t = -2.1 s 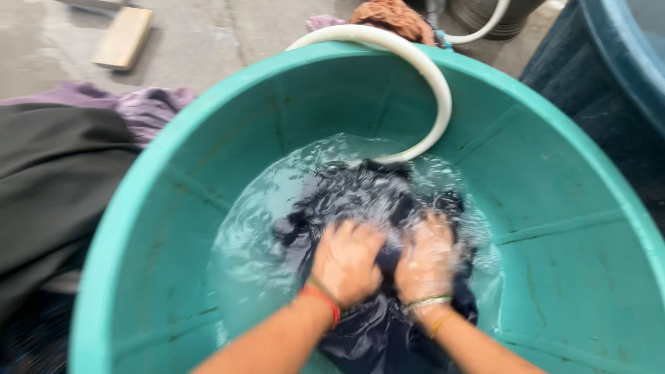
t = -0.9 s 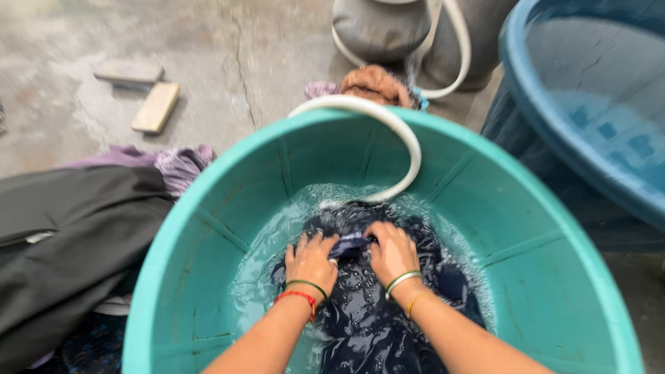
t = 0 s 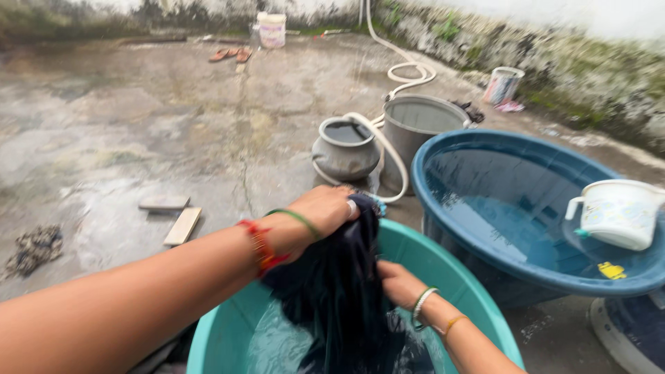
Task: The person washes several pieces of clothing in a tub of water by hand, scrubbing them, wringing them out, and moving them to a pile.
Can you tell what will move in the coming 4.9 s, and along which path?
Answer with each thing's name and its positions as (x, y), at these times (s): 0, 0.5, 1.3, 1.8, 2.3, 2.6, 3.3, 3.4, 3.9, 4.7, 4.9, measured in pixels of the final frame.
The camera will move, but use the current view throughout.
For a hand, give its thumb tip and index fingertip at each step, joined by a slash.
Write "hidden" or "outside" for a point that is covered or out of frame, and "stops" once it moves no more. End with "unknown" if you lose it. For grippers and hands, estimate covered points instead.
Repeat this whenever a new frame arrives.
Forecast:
navy blue garment: (338, 286) (338, 250) (330, 276) (347, 303) (352, 319) (349, 317) (337, 300) (350, 282) (325, 244) (385, 270) (379, 275)
left hand: (354, 214)/(354, 210) (356, 211)/(360, 215) (360, 217)/(364, 220) (361, 208)/(362, 206) (357, 220)/(370, 224) (347, 222)/(358, 225) (335, 190)/(347, 196) (334, 171)/(346, 176) (285, 149)/(276, 134) (389, 273)/(355, 169) (382, 269)/(355, 184)
right hand: (374, 278)/(365, 269) (353, 282)/(355, 268) (348, 281)/(368, 278) (366, 290)/(397, 280) (388, 313)/(429, 299) (381, 311)/(418, 297) (378, 318)/(364, 267) (385, 339)/(361, 278) (340, 281)/(339, 267) (373, 198)/(366, 196) (372, 206)/(364, 202)

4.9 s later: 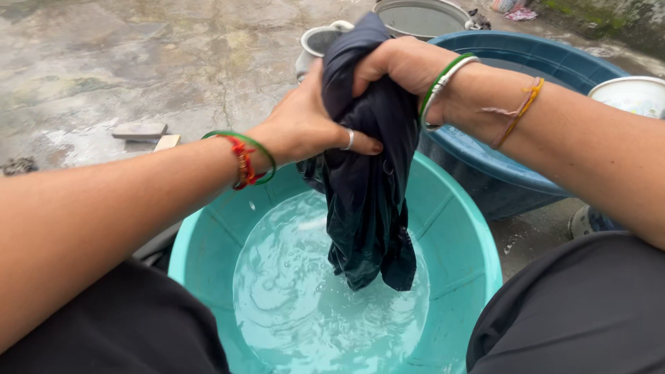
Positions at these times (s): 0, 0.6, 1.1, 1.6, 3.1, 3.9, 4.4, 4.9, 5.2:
navy blue garment: (369, 161) (347, 172) (349, 155) (350, 146) (397, 142) (412, 144) (427, 81) (321, 40) (318, 107)
left hand: (371, 150)/(343, 65) (351, 155)/(345, 102) (359, 129)/(347, 54) (362, 105)/(364, 78) (268, 135)/(269, 144) (278, 158)/(273, 152) (290, 147)/(301, 131) (290, 163)/(285, 143) (256, 177)/(253, 174)
right hand: (361, 82)/(353, 82) (344, 96)/(336, 99) (345, 59)/(334, 61) outside/(337, 2) (366, 108)/(373, 111) (362, 102)/(377, 98) (327, 104)/(341, 80) (320, 109)/(321, 78) (324, 120)/(318, 91)

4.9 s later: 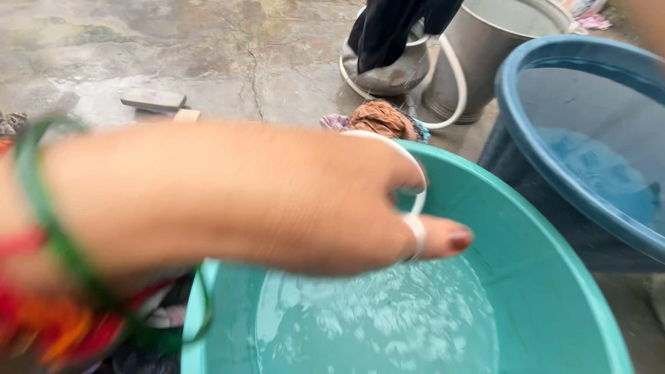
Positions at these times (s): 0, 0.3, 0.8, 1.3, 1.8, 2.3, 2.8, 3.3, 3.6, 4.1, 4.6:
navy blue garment: (395, 26) (366, 103) (368, 107) (379, 103) stops
left hand: (413, 254)/(381, 193) (344, 251)/(320, 219) (383, 271)/(327, 246) (401, 270)/(368, 211) (367, 270)/(360, 215) (361, 343)/(357, 285) (439, 342)/(416, 298) (365, 328)/(353, 301) (352, 325)/(350, 312) (351, 323)/(348, 314) (347, 321)/(344, 310)
right hand: (382, 115)/(388, 74) (375, 122)/(373, 85) (369, 92)/(367, 72) (370, 173)/(360, 171) (362, 269)/(360, 270) (358, 323)/(357, 323) (366, 311)/(362, 313) (358, 312)/(354, 321) (356, 312)/(354, 317) stops

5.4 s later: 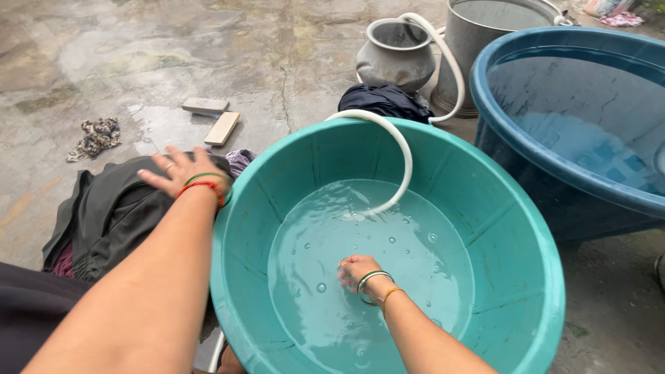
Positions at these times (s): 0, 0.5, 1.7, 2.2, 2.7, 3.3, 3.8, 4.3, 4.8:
charcoal black trousers: (120, 213) (142, 199) (350, 245) (340, 236) (351, 257) (351, 250) (356, 248) (358, 251) (359, 254)
left hand: (215, 178)/(196, 153) (177, 190)/(161, 175) (349, 226)/(352, 207) (339, 234)/(321, 211) (344, 256)/(326, 251) (346, 244)/(337, 249) (353, 235)/(337, 247) (356, 248)/(346, 253) (355, 254)/(349, 255)
right hand: (343, 265)/(339, 266) (355, 263)/(351, 266) (408, 209)/(431, 200) (348, 235)/(363, 213) (351, 243)/(363, 231) (353, 202)/(355, 187) (362, 224)/(370, 206) stops

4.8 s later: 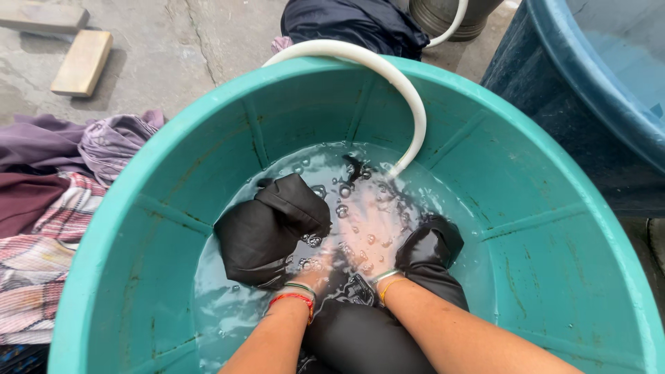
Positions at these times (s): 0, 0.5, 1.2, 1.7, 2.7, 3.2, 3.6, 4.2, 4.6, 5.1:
charcoal black trousers: (341, 275) (342, 271) (378, 286) (486, 315) (388, 316) outside (467, 365) (425, 330) (366, 341) (333, 309)
left hand: (329, 254)/(321, 249) (322, 243)/(321, 234) (355, 287)/(344, 254) (480, 216)/(443, 212) (437, 76)/(335, 93) outside/(475, 221) (457, 260)/(434, 224) outside (313, 234)/(294, 218) (313, 265)/(305, 229)
right hand: (344, 225)/(346, 195) (352, 240)/(353, 202) (400, 275)/(421, 246) outside outside (531, 298)/(472, 207) unknown

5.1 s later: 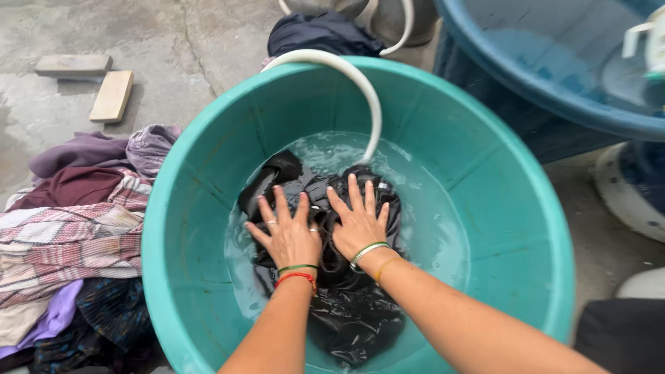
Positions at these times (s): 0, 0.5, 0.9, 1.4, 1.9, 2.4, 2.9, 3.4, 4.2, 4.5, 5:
charcoal black trousers: (332, 255) (325, 240) (338, 245) (317, 235) (329, 242) (328, 238) (336, 240) (318, 226) (331, 239) (331, 233) (336, 238)
left hand: (313, 223)/(303, 197) (322, 221)/(305, 193) (329, 192)/(322, 174) (353, 230)/(350, 186) (328, 184)/(325, 179) (302, 207)/(293, 172) (320, 194)/(313, 172) (348, 234)/(351, 189) (300, 192)/(297, 153) (301, 217)/(294, 168) (308, 206)/(299, 173)
right hand: (339, 227)/(330, 189) (333, 213)/(325, 183) (373, 184)/(362, 170) (368, 218)/(369, 193) (367, 190)/(366, 177) (331, 201)/(317, 172) (342, 183)/(333, 172) (378, 225)/(364, 195) (360, 187)/(343, 160) (345, 190)/(331, 172) (344, 192)/(330, 170)

